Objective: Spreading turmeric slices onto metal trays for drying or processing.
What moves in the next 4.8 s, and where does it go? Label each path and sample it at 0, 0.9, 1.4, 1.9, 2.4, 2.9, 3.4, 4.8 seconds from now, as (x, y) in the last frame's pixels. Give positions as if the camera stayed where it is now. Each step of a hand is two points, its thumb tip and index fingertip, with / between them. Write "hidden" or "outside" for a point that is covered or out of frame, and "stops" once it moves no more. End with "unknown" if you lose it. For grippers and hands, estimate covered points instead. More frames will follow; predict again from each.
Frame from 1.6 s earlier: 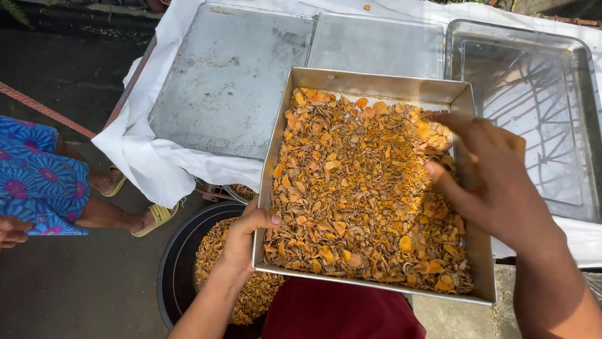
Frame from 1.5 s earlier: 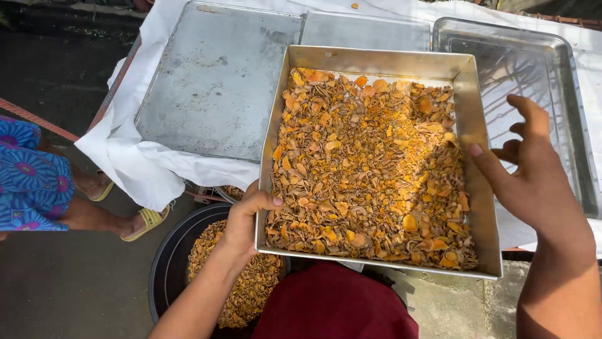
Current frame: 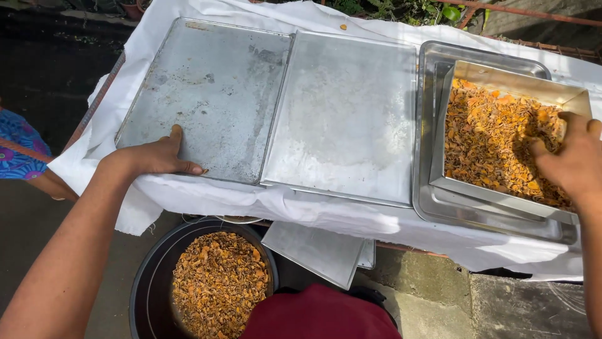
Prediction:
handful of turmeric slices: hidden hidden (461, 104) (460, 103) (480, 95) (509, 93) (276, 39) (207, 30)
left hand: (204, 171)/(178, 125) (137, 133)/(143, 134) (134, 132)/(141, 133) (135, 137)/(140, 140) (144, 132)/(151, 136) (210, 100)/(206, 102) (250, 9)/(274, 25) (205, 22)/(198, 18)
right hand: (535, 142)/(563, 114) (449, 115)/(455, 91) (448, 118)/(455, 83) (447, 114)/(456, 95) (469, 99)/(477, 87) (509, 78)/(520, 81) (264, 20)/(264, 23) (190, 4)/(201, 15)

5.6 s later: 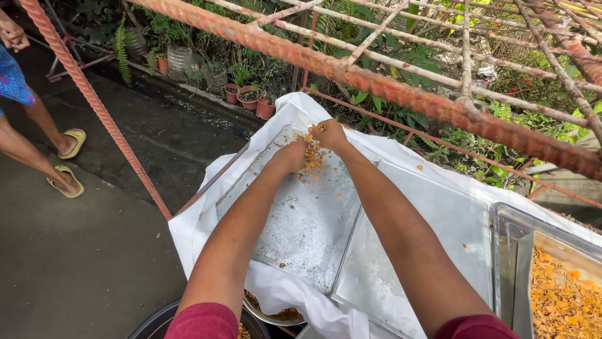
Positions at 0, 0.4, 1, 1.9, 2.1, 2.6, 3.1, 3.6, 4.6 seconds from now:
left hand: (301, 155)/(301, 146) (298, 170)/(300, 156) (264, 224)/(253, 208) (237, 216)/(235, 218) (240, 215)/(236, 218) (252, 218)/(246, 221) (254, 224)/(240, 231) (263, 222)/(252, 227) (323, 231)/(312, 232)
right hand: (312, 126)/(320, 138) (305, 147)/(307, 125) (335, 182)/(335, 156) (455, 299)/(449, 271) (488, 313)/(482, 285) (512, 312)/(515, 291) (534, 326)/outside (561, 294)/(595, 306) (566, 307)/(595, 308)

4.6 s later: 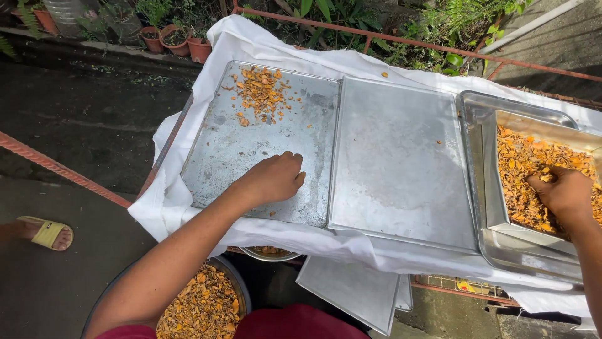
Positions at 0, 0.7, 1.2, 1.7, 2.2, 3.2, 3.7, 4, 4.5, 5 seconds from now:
handful of turmeric slices: (547, 176) (497, 128) (453, 86) (258, 89) (258, 85) (245, 124) (251, 142) stops
left hand: (303, 174)/(292, 178) (274, 158)/(267, 164) (261, 116)/(251, 120) (234, 75)/(246, 73) (220, 99)/(215, 103) (230, 133)/(231, 141) (232, 159)/(225, 157) (236, 164)/(230, 153) (235, 167)/(233, 152) (234, 166)/(232, 162)

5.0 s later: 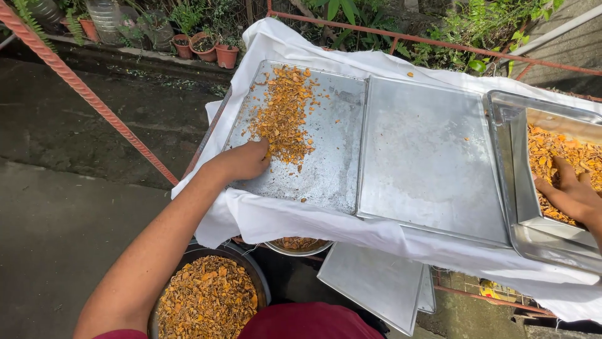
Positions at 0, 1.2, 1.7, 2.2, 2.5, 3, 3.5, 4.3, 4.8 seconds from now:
handful of turmeric slices: hidden (559, 162) (507, 99) (340, 87) (333, 88) (316, 107) (293, 101) (282, 65) (276, 57)
left hand: (267, 159)/(264, 156) (275, 127)/(269, 125) (302, 128)/(289, 107) (290, 119)/(279, 101) (294, 132)/(282, 112) (291, 135)/(279, 112) (278, 139)/(258, 114) (278, 132)/(263, 122) (278, 134)/(263, 121)
right hand: (535, 173)/(560, 155) (545, 159)/(555, 147) (513, 77)/(515, 82) (327, 70)/(331, 74) (314, 75)/(316, 81) (295, 100)/(306, 94) (273, 96)/(285, 84) (271, 57)/(277, 53) (264, 45)/(271, 46)

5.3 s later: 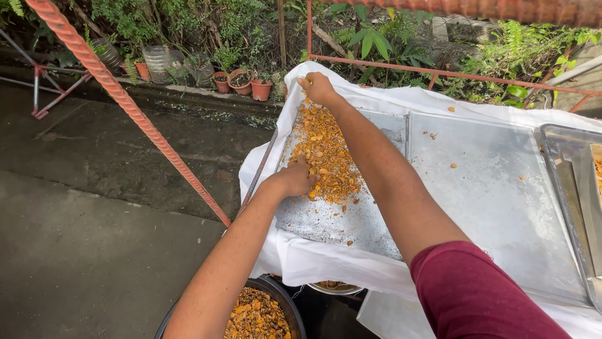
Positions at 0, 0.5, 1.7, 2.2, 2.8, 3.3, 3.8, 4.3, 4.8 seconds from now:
handful of turmeric slices: (307, 89) (309, 118) hidden hidden hidden hidden hidden hidden hidden
left hand: (317, 175)/(301, 163) (316, 175)/(300, 161) (330, 160)/(309, 144) (329, 162)/(312, 155) (328, 163)/(311, 156) (328, 164)/(312, 157) (329, 164)/(313, 159) (326, 164)/(311, 160) (328, 164)/(315, 156)
right hand: (299, 79)/(305, 89) (306, 119)/(313, 103) outside outside outside outside outside outside outside

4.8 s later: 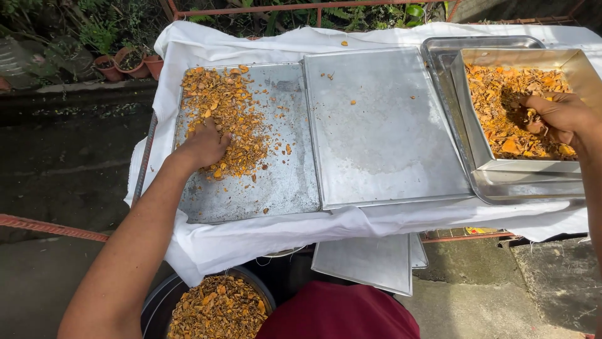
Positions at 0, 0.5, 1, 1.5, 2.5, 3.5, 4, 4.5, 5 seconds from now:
handful of turmeric slices: (540, 115) (403, 47) (247, 49) (241, 59) (269, 49) (263, 78) hidden hidden hidden
left hand: (229, 132)/(216, 126) (225, 158)/(205, 134) (202, 180)/(197, 179) (202, 182)/(199, 182) (206, 185)/(201, 187) (206, 185)/(201, 188) (207, 189)/(196, 187) (210, 186)/(202, 170) (228, 142)/(220, 128)
right hand: (518, 99)/(527, 103) (390, 32)/(395, 36) (231, 48)/(240, 53) (224, 63)/(238, 42) (265, 59)/(264, 48) (263, 54)/(262, 49) (250, 76)/(252, 47) (504, 102)/(509, 75) (471, 123)/(480, 81)

